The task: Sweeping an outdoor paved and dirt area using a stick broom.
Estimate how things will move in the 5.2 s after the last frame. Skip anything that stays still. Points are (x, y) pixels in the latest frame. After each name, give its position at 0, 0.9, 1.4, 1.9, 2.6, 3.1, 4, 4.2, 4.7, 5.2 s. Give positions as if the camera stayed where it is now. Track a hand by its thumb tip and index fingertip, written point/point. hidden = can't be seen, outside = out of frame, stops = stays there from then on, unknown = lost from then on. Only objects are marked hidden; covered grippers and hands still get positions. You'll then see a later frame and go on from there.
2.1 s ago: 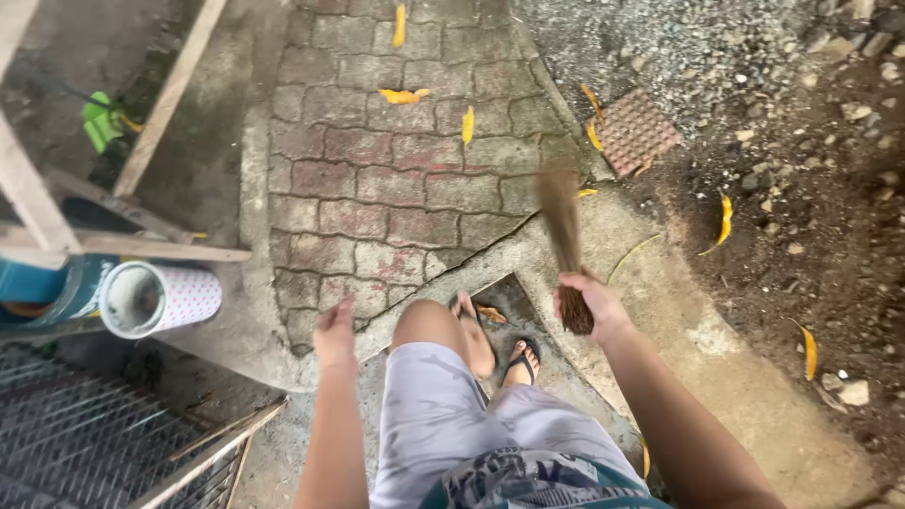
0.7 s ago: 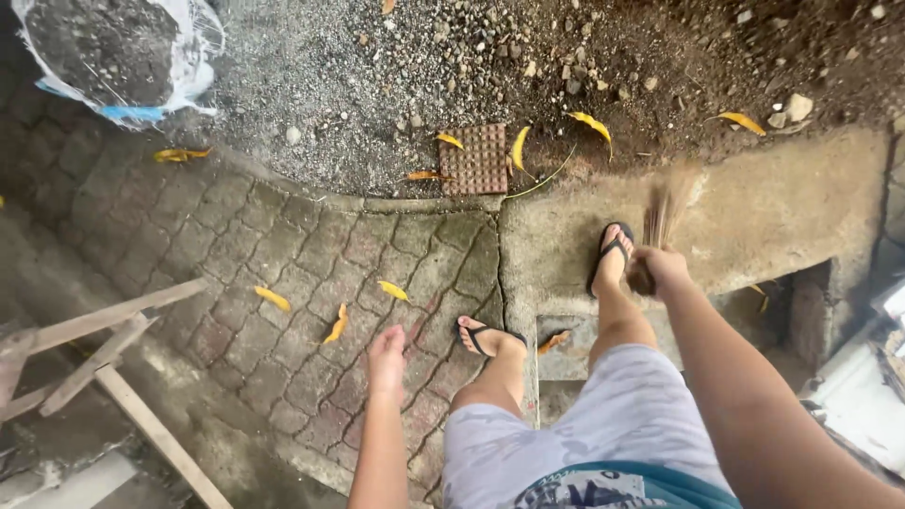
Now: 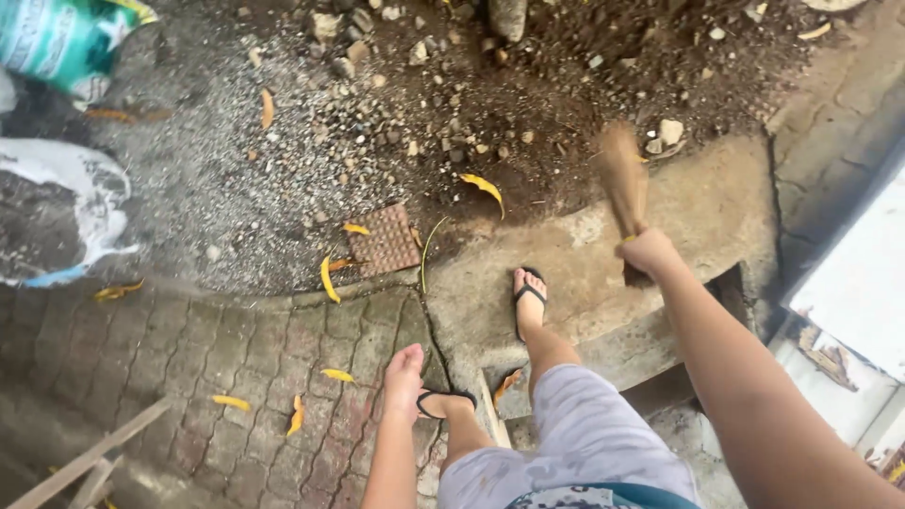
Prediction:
stick broom: (626, 202) (507, 230) outside outside outside outside outside outside outside outside
large yellow-orange leaf: hidden hidden outside outside outside outside outside (345, 17) (341, 86) (341, 86)
left hand: (419, 348)/(420, 344) (428, 208)/(428, 205) (420, 29)/(418, 35) (423, 19)/(421, 27) outside outside outside outside outside outside/(320, 14)
right hand: (613, 254)/(623, 230) (543, 261)/(535, 261) (666, 63)/(682, 19) outside outside outside outside outside outside outside

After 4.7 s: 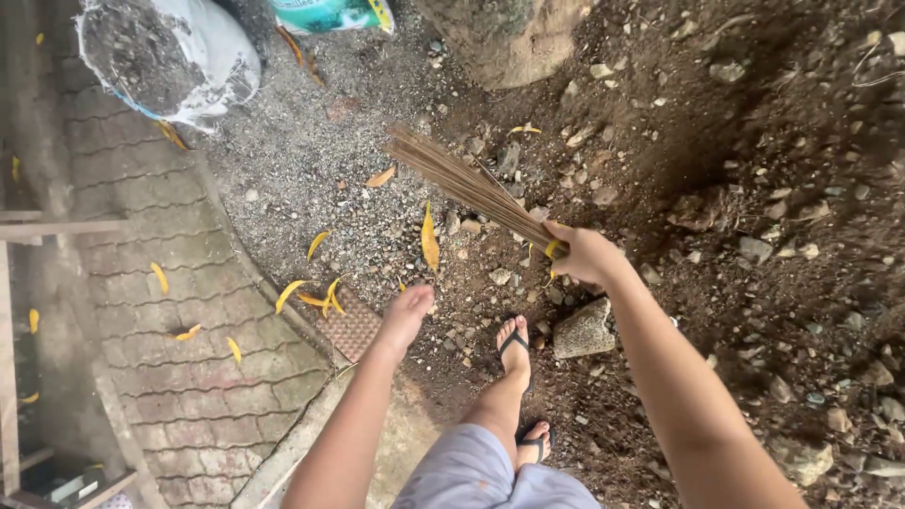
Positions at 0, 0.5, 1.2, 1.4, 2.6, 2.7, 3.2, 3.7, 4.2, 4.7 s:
stick broom: (488, 198) (533, 187) (388, 243) (532, 226) (459, 463) (493, 389) (454, 423) (371, 363) (335, 445) (271, 430)
large yellow-orange leaf: (430, 240) (430, 240) (430, 240) (430, 240) (430, 240) (430, 240) (430, 240) (419, 239) (368, 325) (206, 363)
left hand: (432, 295)/(434, 289) (400, 325)/(401, 321) (400, 331)/(403, 333) (382, 305)/(387, 305) (400, 480)/(401, 470) (395, 485)/(398, 477) (369, 489)/(373, 483) (328, 486)/(334, 480) (336, 499)/(342, 495) (330, 501)/(331, 497)
right hand: (559, 265)/(540, 227) (555, 280)/(557, 235) (476, 286)/(459, 255) (541, 322)/(561, 277) outside/(533, 496) (535, 465)/(537, 423) (468, 484)/(474, 458) (407, 414)/(413, 391) (378, 479)/(370, 437) (320, 434)/(307, 414)

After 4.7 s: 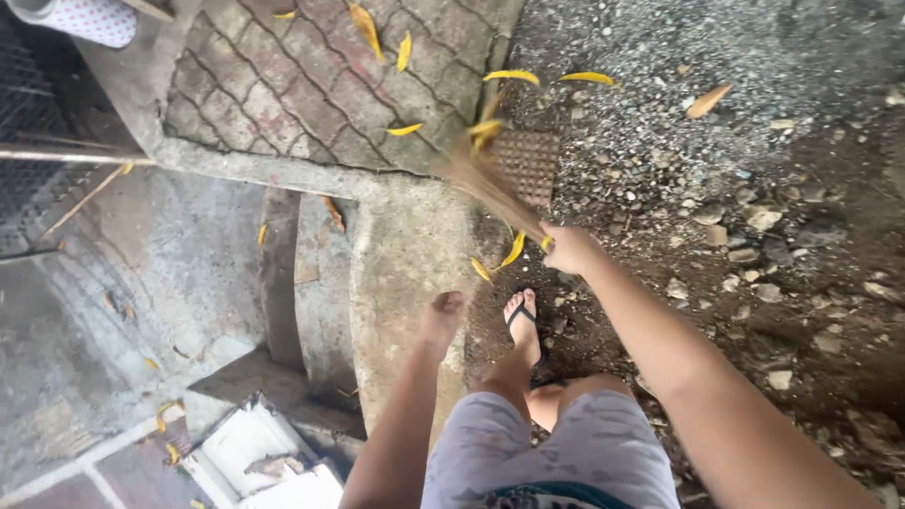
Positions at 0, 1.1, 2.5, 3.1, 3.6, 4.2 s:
stick broom: (502, 198) (499, 360) (769, 116) (840, 28) (545, 80) (567, 19)
left hand: (460, 300)/(461, 297) (451, 402)/(451, 398) (467, 183)/(466, 184) (562, 35)/(558, 55) (505, 47)/(498, 44) (458, 43)/(456, 50)
right hand: (553, 260)/(547, 227) (529, 418)/(528, 394) (711, 168)/(744, 160) (846, 109)/(863, 72) (605, 157)/(597, 129) (562, 82)/(572, 83)

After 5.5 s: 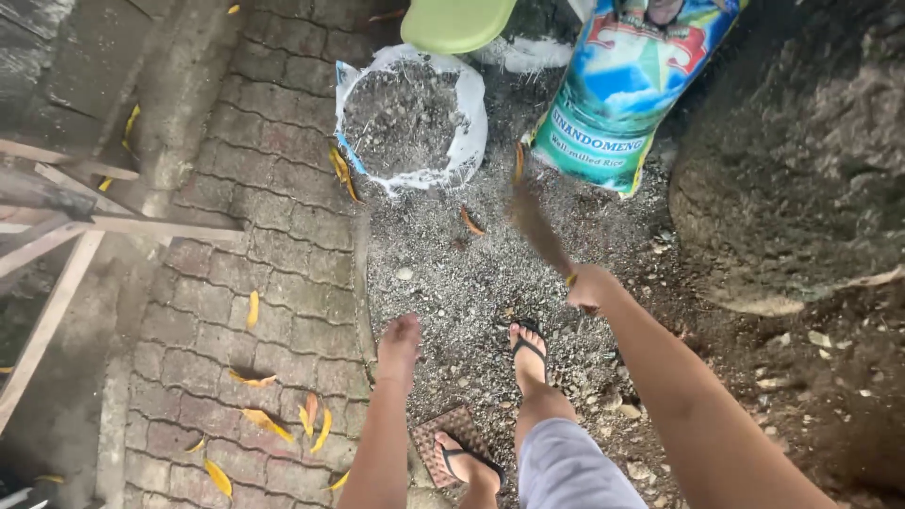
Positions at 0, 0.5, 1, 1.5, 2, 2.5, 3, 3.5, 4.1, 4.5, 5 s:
stick broom: (544, 240) (570, 171) (529, 221) (375, 275) (392, 366) (322, 399) (334, 416) (322, 476) outside (281, 219) (254, 259)
left hand: (416, 322)/(417, 319) (450, 272)/(451, 268) (405, 316)/(405, 308) (331, 435)/(329, 432) (326, 497)/(330, 493) outside outside outside outside/(281, 502) (252, 450)/(255, 445) (248, 465)/(252, 459)
right hand: (582, 301)/(576, 284) (605, 231)/(602, 197) (551, 282)/(552, 259) (436, 320)/(431, 303) (437, 417)/(433, 397) (361, 461)/(360, 425) (384, 445)/(385, 424) (353, 496)/(355, 480) outside/(335, 494) (312, 253)/(313, 233) (300, 288)/(294, 259)

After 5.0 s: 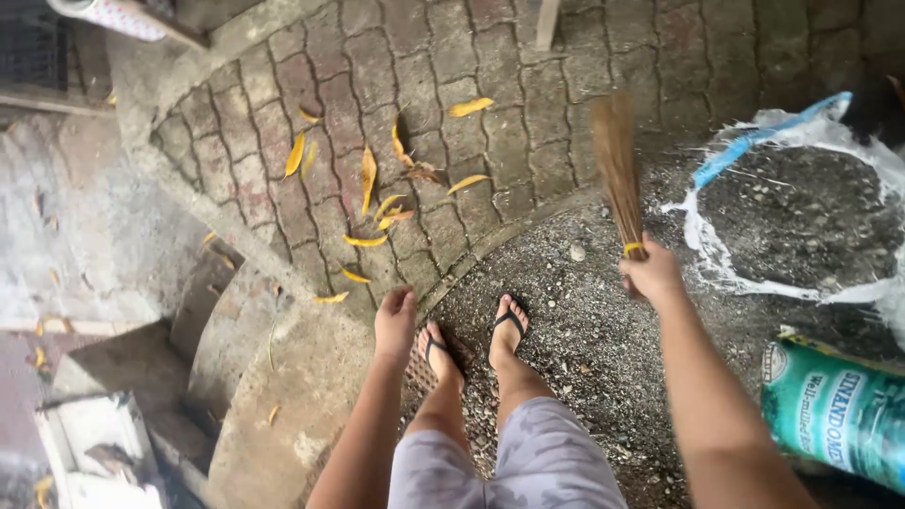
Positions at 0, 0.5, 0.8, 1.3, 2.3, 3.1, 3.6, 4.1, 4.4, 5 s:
stick broom: (622, 191) (388, 246) (480, 134) (314, 212) (182, 291) (152, 80) (147, 174) (203, 256) (211, 275) (145, 319)
left hand: (412, 295)/(411, 286) (346, 305)/(350, 298) (300, 309)/(303, 304) (211, 312)/(218, 308) (187, 311)/(194, 308) (148, 219)/(158, 219) (186, 279)/(197, 279) (307, 300)/(316, 299) (360, 315)/(367, 313) (251, 424)/(260, 422)
right hand: (619, 270)/(638, 236) (447, 301)/(438, 274) (473, 185)/(478, 171) (354, 277)/(359, 238) (224, 295)/(232, 275) (181, 100)/(185, 86) (175, 190)/(180, 177) (224, 221)/(224, 225) (233, 246)/(228, 251) (205, 310)/(198, 310)

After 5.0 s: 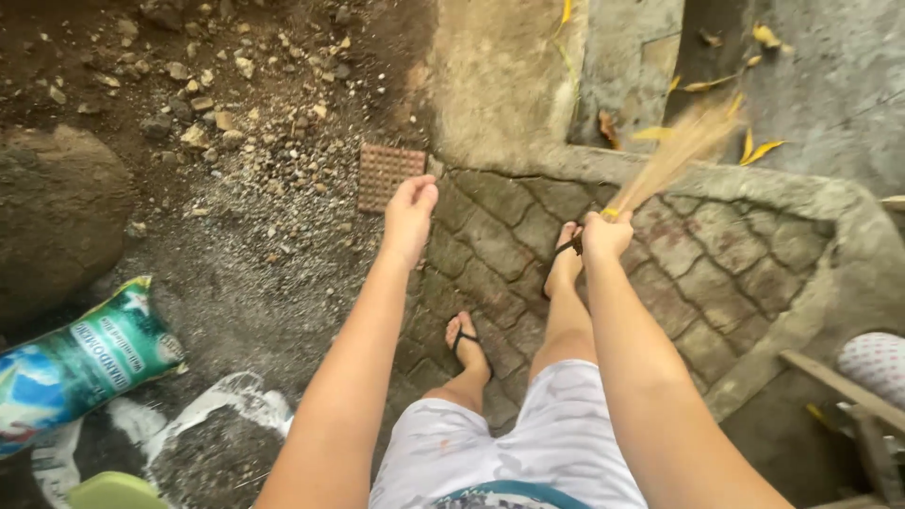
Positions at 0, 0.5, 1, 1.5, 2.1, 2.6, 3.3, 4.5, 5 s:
stick broom: (658, 170) (676, 130) (597, 189) (617, 172) (480, 374) (447, 281) (456, 295) outside outside
left hand: (433, 187)/(434, 179) (542, 146)/(539, 144) (507, 213)/(502, 217) (460, 323)/(458, 320) (497, 470)/(494, 465) outside outside outside outside
right hand: (587, 217)/(597, 209) (674, 167)/(674, 162) (645, 221)/(640, 211) (642, 220)/(638, 213) (514, 396)/(500, 377) (473, 273)/(475, 269) (503, 308)/(503, 310) (545, 491)/(542, 484) outside

